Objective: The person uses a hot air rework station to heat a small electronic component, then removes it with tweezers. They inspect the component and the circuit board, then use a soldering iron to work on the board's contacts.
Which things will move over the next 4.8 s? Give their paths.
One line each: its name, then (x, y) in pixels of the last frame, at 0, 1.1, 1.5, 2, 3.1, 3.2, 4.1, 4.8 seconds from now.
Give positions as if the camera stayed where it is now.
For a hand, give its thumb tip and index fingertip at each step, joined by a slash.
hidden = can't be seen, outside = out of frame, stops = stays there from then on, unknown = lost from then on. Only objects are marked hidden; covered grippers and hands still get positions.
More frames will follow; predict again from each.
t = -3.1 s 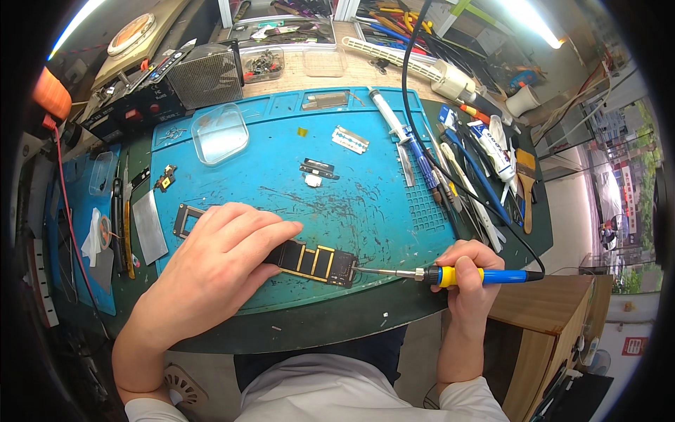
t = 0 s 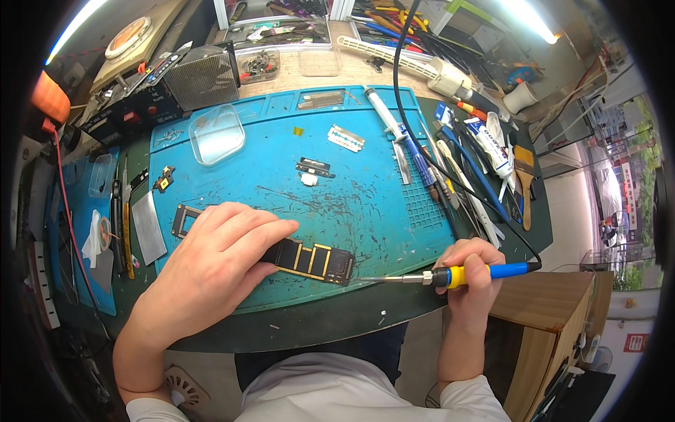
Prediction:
long black and gold circuit board: hidden (271, 250) (257, 245) (262, 244) (258, 254) (257, 254) (274, 244) (358, 253)
small black and silver connector component: (313, 170) (313, 170) (313, 170) (313, 170) (314, 167) (321, 174) (390, 242) (449, 273)

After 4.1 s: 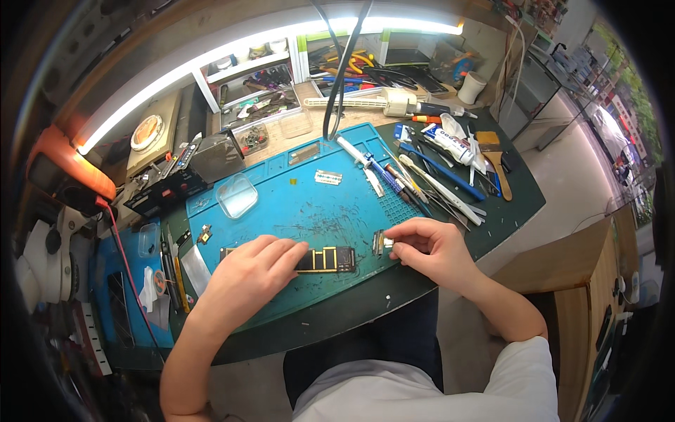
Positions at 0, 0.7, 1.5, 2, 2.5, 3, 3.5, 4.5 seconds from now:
long black and gold circuit board: (292, 258) (349, 250) (327, 236) (323, 237) (315, 242) (319, 241) stops
small black and silver connector component: (381, 243) (438, 255) (406, 253) (331, 278) (257, 279) (261, 279) (264, 279) (276, 282)
left hand: (289, 276)/(303, 247) (327, 262)/(329, 262) (322, 254)/(324, 208) (333, 294)/(340, 277) (254, 288)/(247, 274) (259, 297)/(253, 289) (264, 299)/(256, 291) (273, 303)/(271, 283)
right hand: (397, 248)/(387, 239) (440, 260)/(437, 253) (409, 258)/(407, 249) (357, 292)/(347, 280) (317, 235)/(305, 222) (322, 221)/(312, 213) (326, 232)/(313, 222) (325, 286)/(286, 274)

